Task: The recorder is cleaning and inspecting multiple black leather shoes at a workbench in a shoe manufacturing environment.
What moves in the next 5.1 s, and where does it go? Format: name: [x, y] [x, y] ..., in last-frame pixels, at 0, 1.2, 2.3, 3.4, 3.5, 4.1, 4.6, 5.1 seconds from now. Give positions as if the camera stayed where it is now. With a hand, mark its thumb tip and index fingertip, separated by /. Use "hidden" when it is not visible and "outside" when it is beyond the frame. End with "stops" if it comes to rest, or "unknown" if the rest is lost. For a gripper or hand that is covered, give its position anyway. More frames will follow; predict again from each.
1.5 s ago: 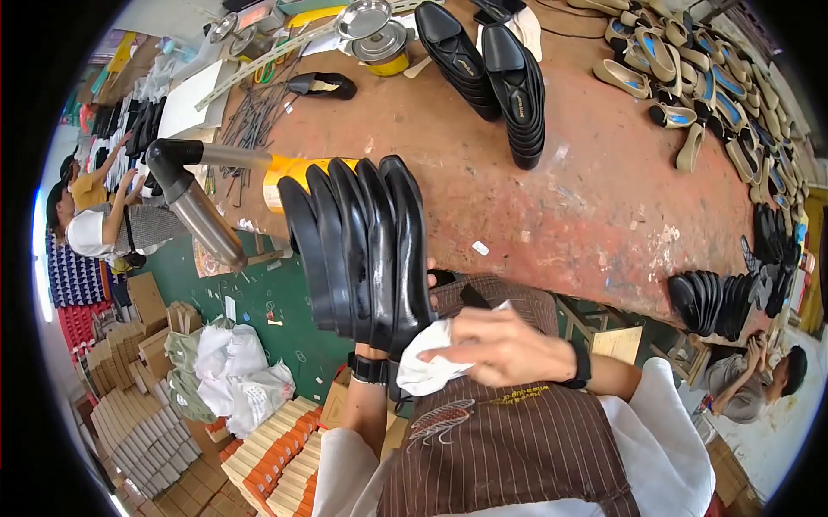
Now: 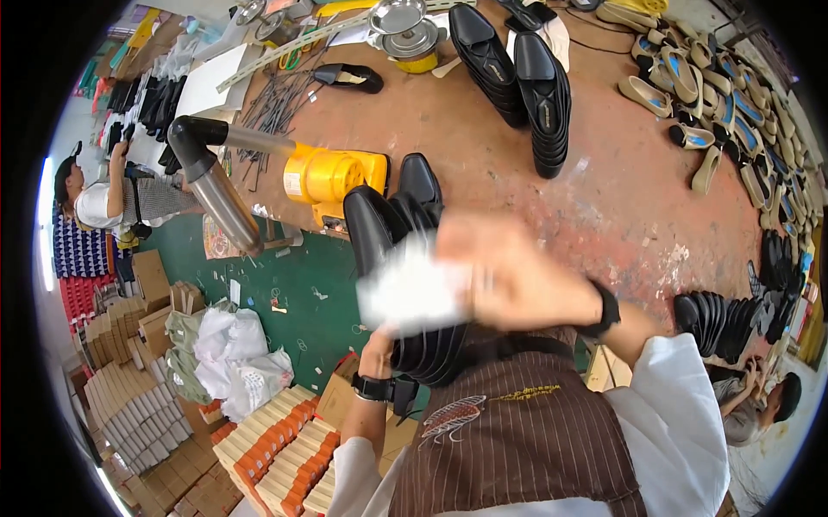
stack of black leather loafers: [399, 278] [375, 258] [465, 313] [471, 345] [468, 347] [454, 367] [463, 362] [475, 344]
white cloth: [411, 290] [436, 320] [473, 354] [507, 362] [510, 364] [479, 367] [483, 320] [546, 268]
left hand: [405, 335]/[417, 328] [379, 273]/[420, 263] [458, 357]/[421, 309] [462, 388]/[436, 306] [458, 389]/[434, 309] [398, 318]/[456, 322] [398, 310]/[453, 319] [420, 342]/[440, 306]
right hand: [444, 293]/[427, 284] [485, 316]/[439, 316] [515, 344]/[486, 339] [544, 364]/[515, 364] [545, 365]/[515, 367] [510, 358]/[487, 370] [513, 306]/[484, 320] [569, 271]/[552, 263]

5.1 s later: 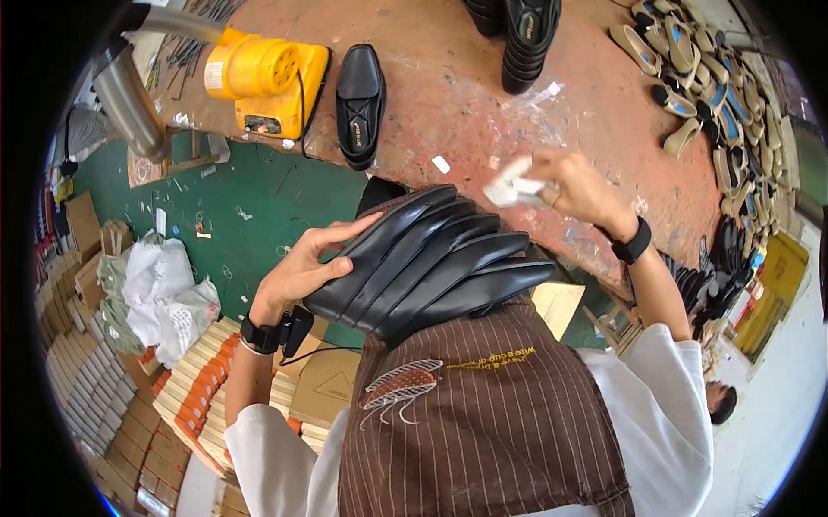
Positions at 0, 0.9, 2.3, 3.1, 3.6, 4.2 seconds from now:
stack of black leather loafers: [420, 265] [445, 242] [372, 216] [353, 219] [354, 225] [361, 203]
white cloth: [512, 185] [517, 179] [425, 139] [413, 266] [432, 174] [424, 189]
left hand: [351, 259]/[378, 215] [404, 297]/[371, 195] [343, 295]/[357, 253] [317, 265]/[345, 248] [311, 287]/[335, 269] [320, 270]/[336, 265]
right hand: [540, 192]/[520, 180] [573, 193]/[548, 176] [452, 170]/[447, 157] [452, 280]/[443, 274] [462, 207]/[452, 194] [461, 195]/[455, 184]

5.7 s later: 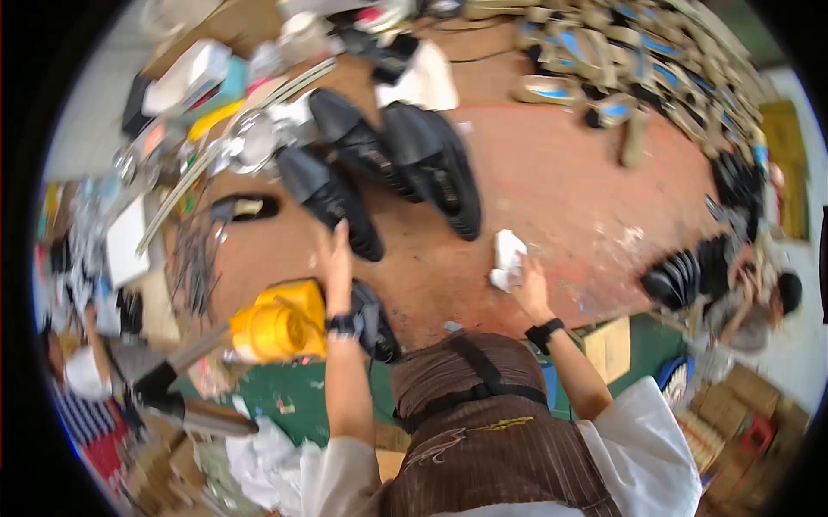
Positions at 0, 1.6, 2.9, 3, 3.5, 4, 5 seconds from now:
stack of black leather loafers: [686, 274] [669, 276] [376, 453] [355, 467] [353, 436] [398, 433] [317, 427]
single black leather loafer: [375, 321] [375, 321] [375, 321] [375, 321] [367, 334] [510, 412] [359, 418]
left hand: [343, 228]/[319, 223] [450, 385]/[420, 375] [404, 472]/[401, 433] [389, 481]/[390, 446] [371, 467]/[366, 432] [390, 464]/[369, 414] [294, 447]/[293, 413]
right hand: [513, 274]/[519, 253] [679, 288]/[693, 262] [434, 458]/[414, 419] [393, 360]/[413, 337] [406, 364]/[388, 345] [480, 436]/[462, 406] [364, 403]/[358, 395]

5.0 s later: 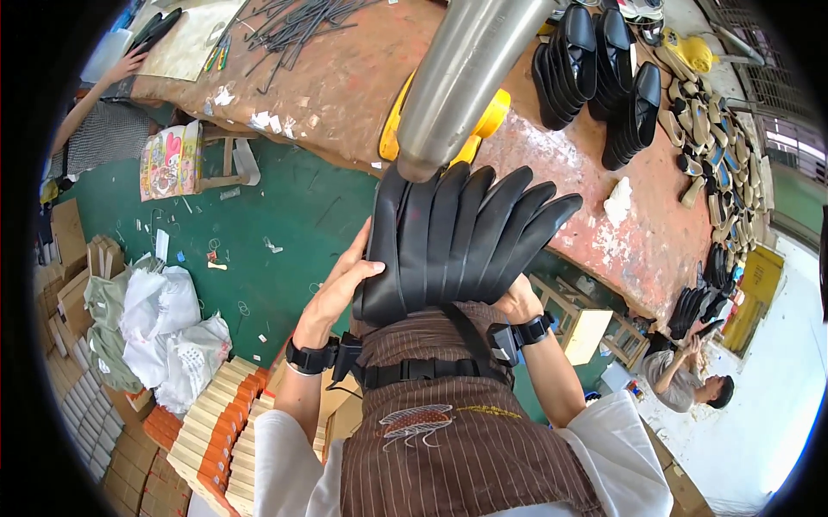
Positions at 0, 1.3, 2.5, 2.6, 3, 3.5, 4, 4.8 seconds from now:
stack of black leather loafers: [446, 243] [323, 266] [346, 293] [366, 296] [378, 274] [354, 241] [347, 248] [314, 236]
single black leather loafer: [533, 246] [394, 210] [308, 236] [334, 239] [342, 227] [299, 191] [288, 209] [225, 233]
left hand: [378, 267]/[376, 219] [295, 341]/[264, 305] [305, 291]/[336, 298] [319, 292]/[349, 306] [340, 274]/[368, 288] [321, 254]/[355, 251] [316, 273]/[351, 263] [283, 270]/[314, 241]
right hand: [492, 245]/[471, 237] [361, 261]/[353, 254] [460, 287]/[443, 274] [528, 264]/[513, 254] [568, 283]/[560, 268] [569, 280]/[562, 267] [567, 274]/[559, 260] [546, 286]/[541, 272]

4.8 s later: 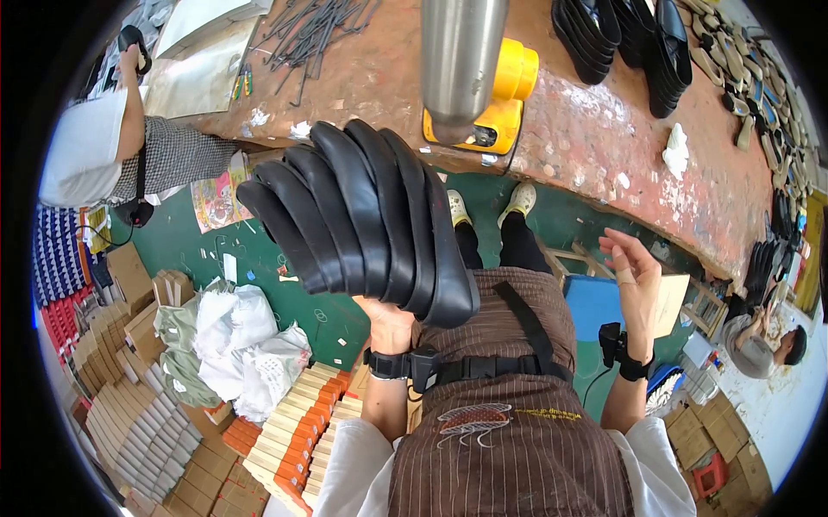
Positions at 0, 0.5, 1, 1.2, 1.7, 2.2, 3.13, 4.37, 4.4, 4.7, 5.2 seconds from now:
stack of black leather loafers: [373, 226] [401, 267] [446, 288] [452, 284] [455, 282] [442, 274] [467, 234] [443, 237] [443, 234] [464, 236] [488, 260]
single black leather loafer: [282, 235] [364, 244] [449, 240] [456, 234] [465, 233] [529, 285] [549, 216] [642, 245] [642, 245] [657, 235] [563, 216]
left hand: [344, 263]/[373, 231] [395, 318]/[391, 286] [452, 312]/[414, 279] [460, 308]/[420, 275] [465, 310]/[418, 276] [434, 316]/[440, 303] [453, 274]/[458, 262] [438, 277]/[456, 270] [437, 274]/[456, 267] [446, 275]/[459, 268] [487, 292]/[468, 265]
right hand: [616, 246]/[609, 232] [420, 333]/[448, 251] [475, 298]/[491, 236] [484, 295]/[500, 231] [497, 293]/[502, 228] [497, 297]/[485, 279] [538, 277]/[529, 239] [632, 236]/[608, 220] [631, 237]/[606, 220] [635, 224]/[608, 208] [560, 274]/[555, 230]

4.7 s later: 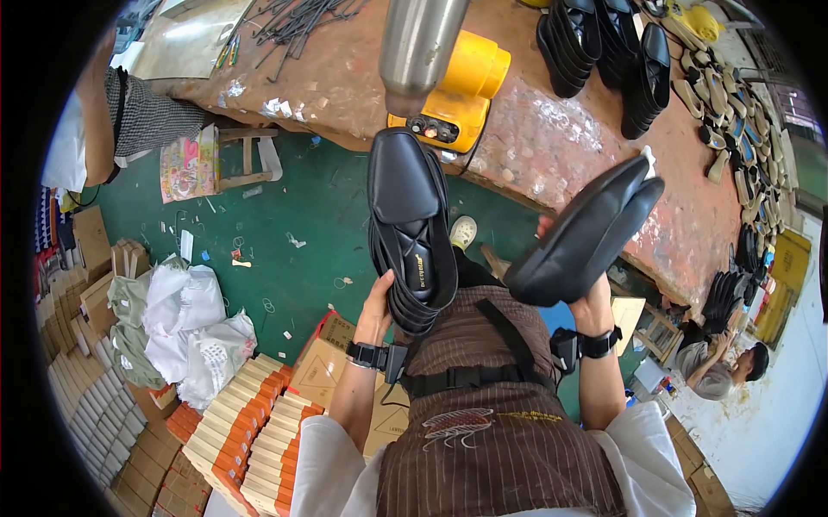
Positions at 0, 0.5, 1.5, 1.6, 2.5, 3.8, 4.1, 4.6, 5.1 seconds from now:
stack of black leather loafers: [411, 230] [432, 255] [420, 243] [422, 243] [406, 251] [395, 230] [412, 246] [440, 244] [424, 245]
single black leather loafer: [611, 240] [513, 214] [629, 245] [630, 246] [568, 202] [629, 264] [633, 255] [591, 247] [596, 243]
left hand: [388, 267]/[404, 262] [427, 287]/[412, 260] [398, 285]/[417, 275] [403, 283]/[419, 272] [411, 306]/[395, 272] [375, 270]/[406, 254] [398, 286]/[411, 268] [447, 294]/[421, 246] [437, 270]/[418, 238]
right hand: [589, 228]/[561, 211] [505, 273]/[503, 228] [601, 257]/[587, 243] [602, 257]/[587, 243] [523, 255]/[516, 230] [597, 272]/[586, 256] [595, 269]/[587, 252] [526, 310]/[523, 270] [551, 266]/[531, 257]

